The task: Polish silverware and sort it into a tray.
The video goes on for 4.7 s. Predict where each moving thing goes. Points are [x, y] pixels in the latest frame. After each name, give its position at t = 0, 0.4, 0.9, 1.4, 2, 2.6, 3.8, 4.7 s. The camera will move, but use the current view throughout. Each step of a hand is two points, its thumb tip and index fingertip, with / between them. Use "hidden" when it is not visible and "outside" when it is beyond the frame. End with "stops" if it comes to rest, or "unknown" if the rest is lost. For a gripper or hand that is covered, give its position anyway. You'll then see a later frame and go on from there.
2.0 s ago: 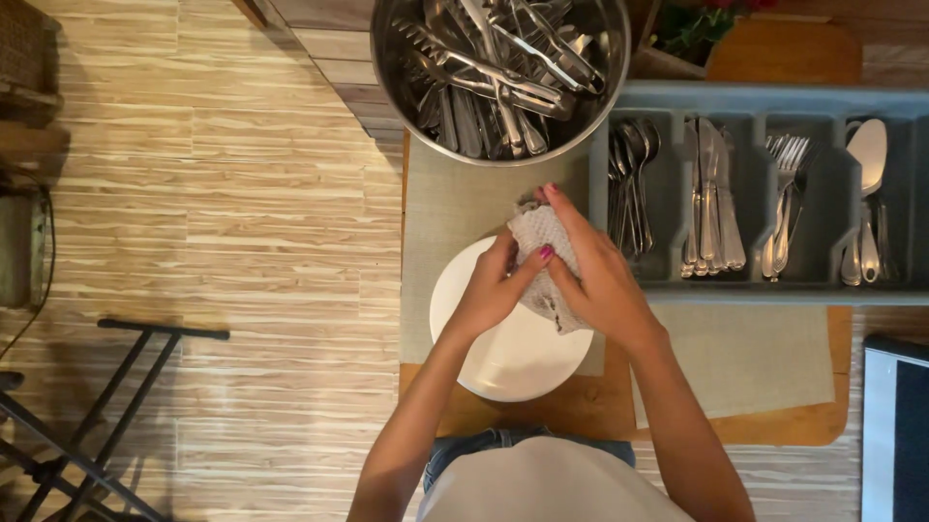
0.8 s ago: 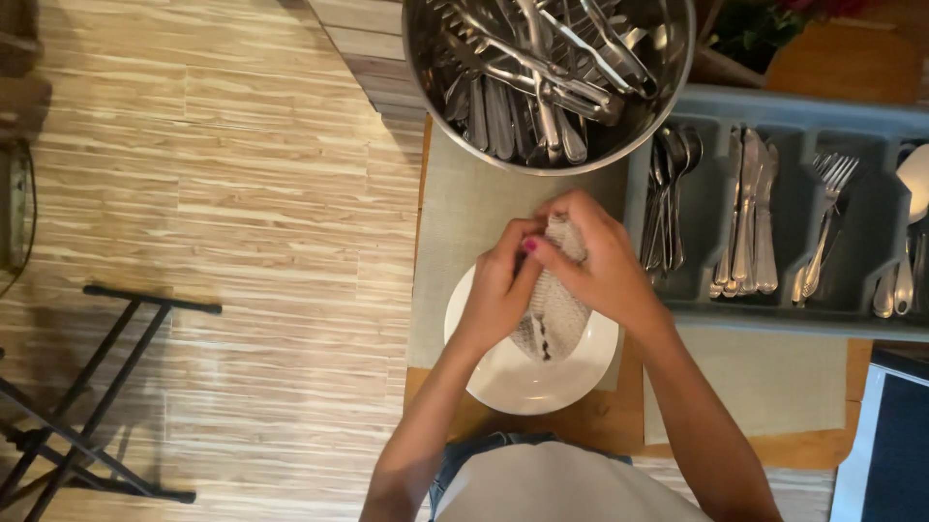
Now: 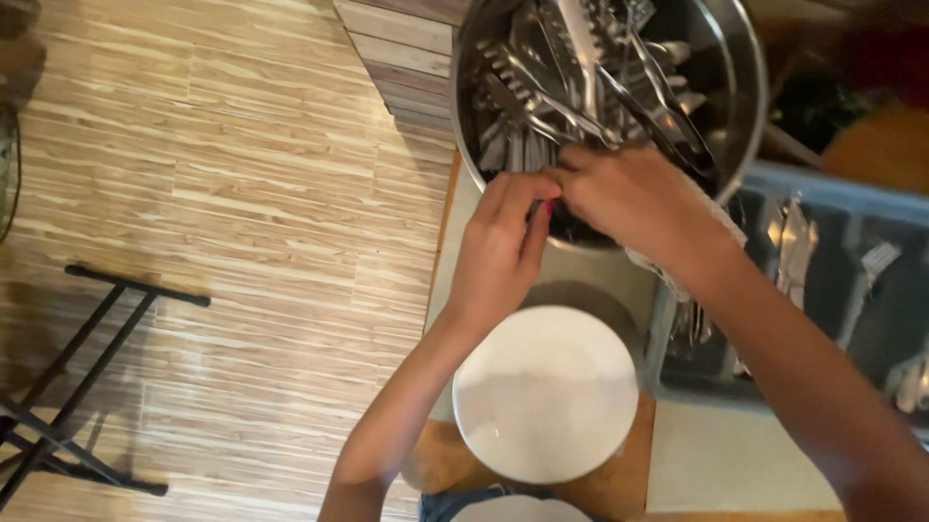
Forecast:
beige knitted cloth: [700, 232] [689, 209] [696, 201] [714, 197] [724, 254] [708, 314] [655, 463] [653, 465]
silver table knife: hidden hidden hidden hidden [578, 213] [584, 232] [620, 406] [581, 426]
silver table knife: hidden hidden hidden hidden hidden [594, 226] [639, 413] [612, 448]
left hand: [542, 208]/[550, 191] [511, 177]/[536, 131] [515, 179]/[534, 135] [536, 204]/[557, 143] [599, 245]/[566, 205] [607, 251]/[604, 269] [607, 434]/[628, 427] [604, 447]/[605, 454]
right hand: [577, 199]/[572, 184] [563, 204]/[565, 200] [571, 213]/[559, 202] [592, 220]/[568, 204] [619, 286]/[602, 267] [622, 337]/[599, 315] [632, 455]/[673, 444] [652, 462]/[659, 447]

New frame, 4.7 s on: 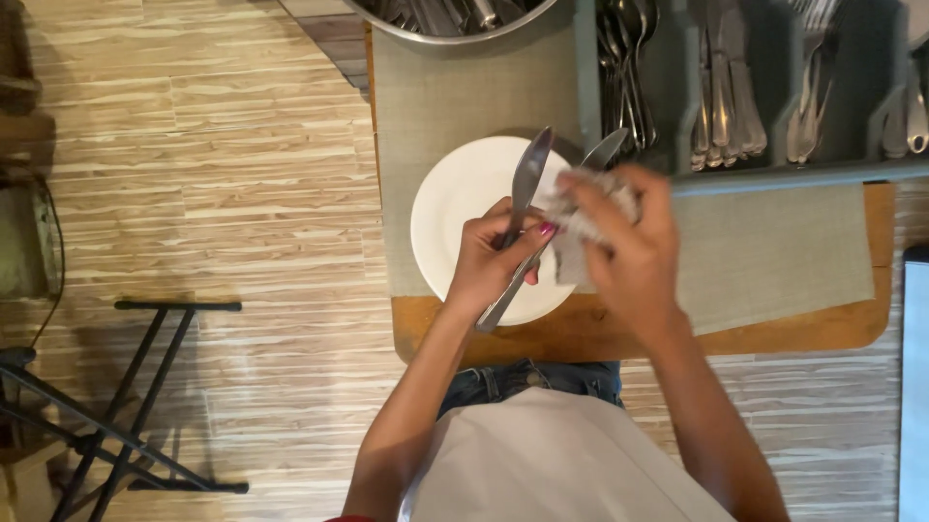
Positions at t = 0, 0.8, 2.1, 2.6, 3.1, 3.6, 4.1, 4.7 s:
beige knitted cloth: [584, 218] [611, 202] [608, 249] [693, 257] [713, 189] [701, 181] [737, 161] [809, 168]
silver table knife: [517, 218] [545, 198] [550, 166] [647, 154] [666, 117] [667, 98] [677, 115] [705, 152]
silver table knife: [552, 229] [560, 210] [574, 162] [693, 142] [701, 98] [694, 65] hidden hidden
left hand: [544, 229]/[549, 238] [543, 223]/[558, 224] [566, 177]/[584, 173] [664, 160]/[677, 154] [679, 120]/[680, 129] [683, 91]/[679, 112] [690, 110]/[676, 99] [713, 158]/[729, 159]
right hand: [590, 224]/[573, 187] [602, 169]/[611, 142] [607, 263]/[598, 231] [674, 209]/[698, 178] [697, 142]/[706, 117] [680, 131]/[690, 108] [734, 123]/[758, 87] [819, 139]/[851, 100]

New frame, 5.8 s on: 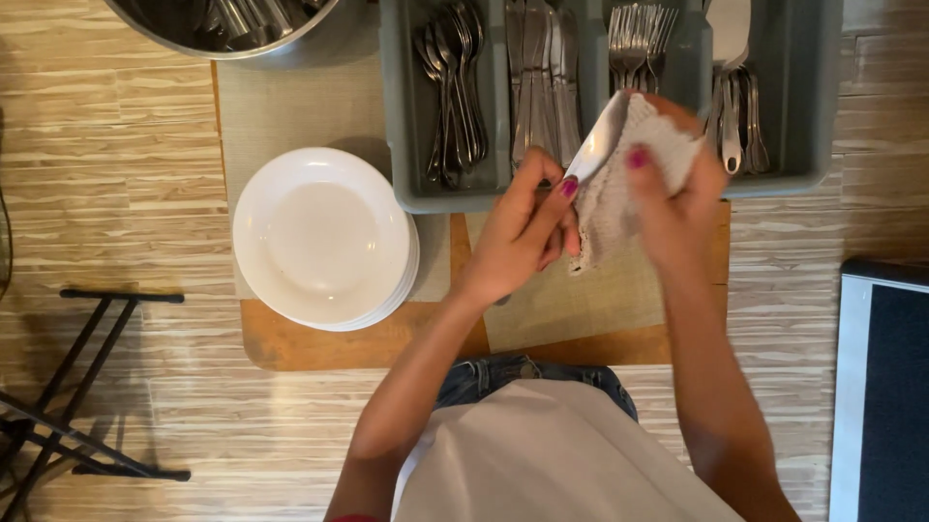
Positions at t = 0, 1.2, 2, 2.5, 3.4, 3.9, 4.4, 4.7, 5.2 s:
beige knitted cloth: [624, 181] [580, 184] [577, 170] [574, 190] [408, 200] [284, 78] [387, 45] [396, 48] [383, 31]
silver table knife: [572, 186] [570, 86] [568, 76] hidden hidden hidden hidden hidden hidden
left hand: [569, 187]/[563, 196] [538, 139]/[538, 150] [543, 129]/[549, 108] [553, 151]/[557, 124] [395, 177]/[397, 166] [254, 68]/[262, 59] [225, 27]/outside [268, 36]/[253, 6] [252, 24]/outside
right hand: [639, 147]/[646, 113] [568, 140]/[571, 98] [560, 119]/[562, 83] [569, 137]/[575, 106] [395, 149]/[381, 98] [245, 2]/outside [302, 50]/[310, 41] [315, 67]/[325, 58] [307, 60]/[315, 52]

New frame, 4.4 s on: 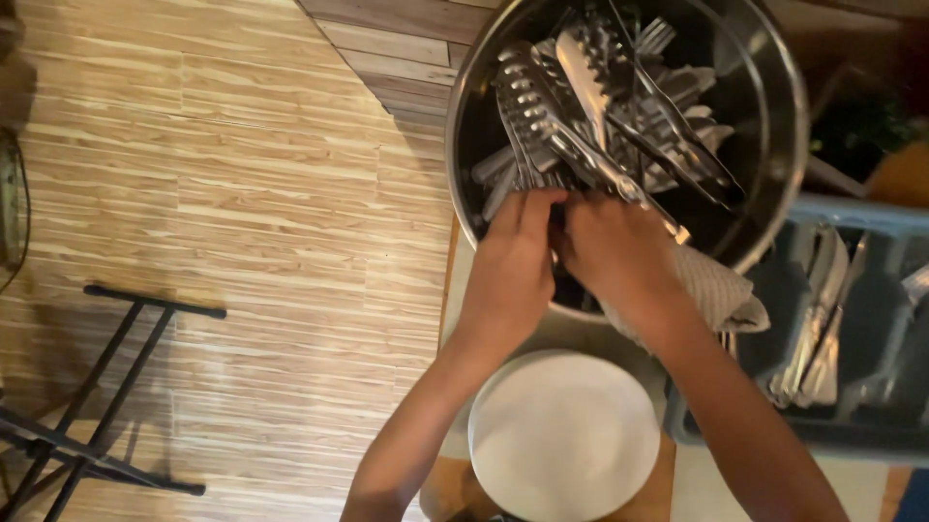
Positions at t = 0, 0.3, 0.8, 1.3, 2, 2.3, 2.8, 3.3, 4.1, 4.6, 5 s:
beige knitted cloth: [708, 293] [704, 284] [711, 278] [702, 330] [780, 397] [810, 479] outside outside [874, 488] [811, 511] [867, 499]
bunch of silver table knives: hidden hidden [546, 179] [560, 216] [593, 261] [621, 317] [693, 439] [775, 511] [782, 510] [790, 499] [799, 507]
left hand: [536, 239]/[560, 190] [551, 226]/[544, 187] [556, 229]/[547, 167] [578, 250]/[544, 188] [610, 280]/[608, 272] [637, 334]/[643, 330] [704, 459]/[715, 446] outside outside outside outside
right hand: [566, 229]/[573, 216] [559, 235]/[573, 226] [566, 239]/[573, 228] [581, 285]/[576, 252] [607, 359]/[610, 313] [637, 425]/[642, 387] [818, 510]/[814, 498] outside [842, 469]/[892, 456] [801, 500]/[834, 458] [893, 481]/[904, 463]

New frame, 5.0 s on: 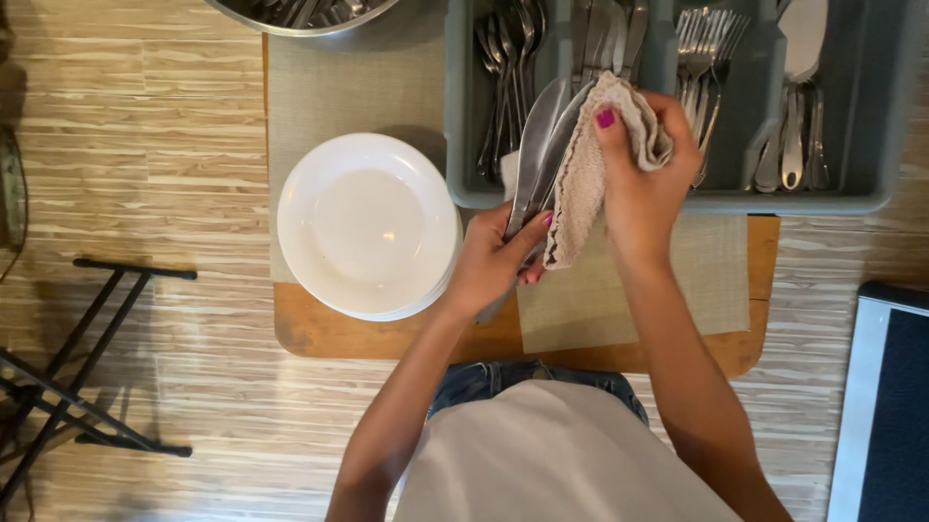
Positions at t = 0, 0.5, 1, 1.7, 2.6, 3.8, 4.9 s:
beige knitted cloth: [595, 162] [622, 172] [595, 203] [600, 203] [605, 180] [660, 124] [579, 167]
bunch of silver table knives: [540, 186] [557, 193] [544, 175] [579, 132] [566, 89] [577, 137] [594, 137]
left hand: [548, 218]/[554, 232] [560, 222]/[572, 230] [557, 212]/[556, 226] [580, 159]/[576, 187] [577, 98]/[582, 127] [569, 169]/[566, 188] [563, 173]/[565, 182]
right hand: [597, 126]/[609, 112] [622, 155]/[656, 120] [592, 187]/[614, 159] [595, 167]/[592, 148] [591, 122]/[594, 115] [667, 123]/[699, 83] [578, 174]/[588, 144]

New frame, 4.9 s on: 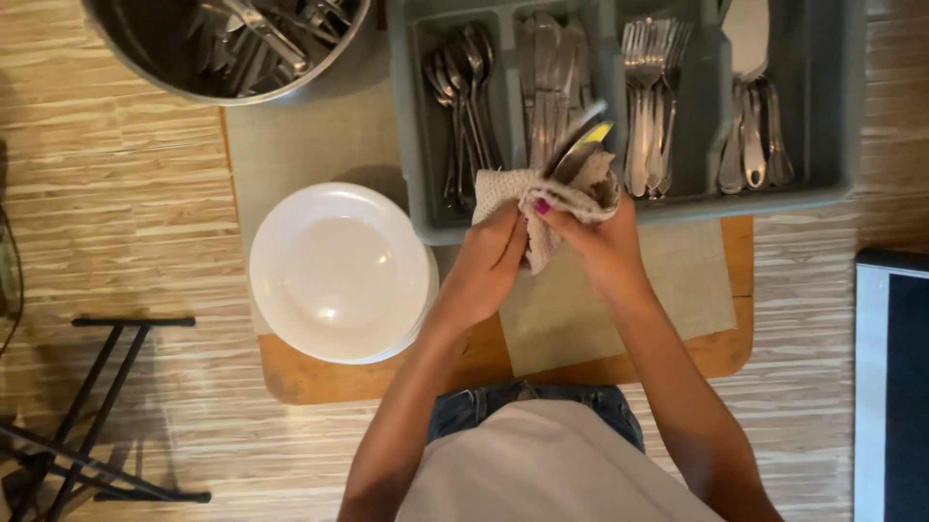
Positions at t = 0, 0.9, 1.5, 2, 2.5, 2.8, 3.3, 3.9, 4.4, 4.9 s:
beige knitted cloth: [544, 203] [550, 187] [587, 214] [598, 209] [583, 175] [580, 166] [568, 166] [580, 165] [564, 172] [557, 172]
bunch of silver table knives: [555, 174] [517, 155] [498, 153] [555, 143] [557, 88] [563, 82] [563, 75] [566, 81] stops
left hand: [526, 216]/[530, 221] [539, 198]/[541, 192] [506, 165]/[522, 172] [554, 161]/[558, 182] [547, 116]/[538, 115] [554, 115]/[552, 112] [555, 110]/[547, 87] [547, 125]/[551, 94] [550, 135]/[556, 92] [540, 138]/[546, 99]
right hand: [544, 210]/[551, 179] [521, 198]/[537, 172] [552, 250]/[578, 224] [566, 192]/[574, 139] [557, 138]/[572, 109] [571, 125]/[578, 97] [559, 128]/[569, 85] [577, 122]/[590, 88] [554, 131]/[570, 101] [552, 138]/[558, 105]

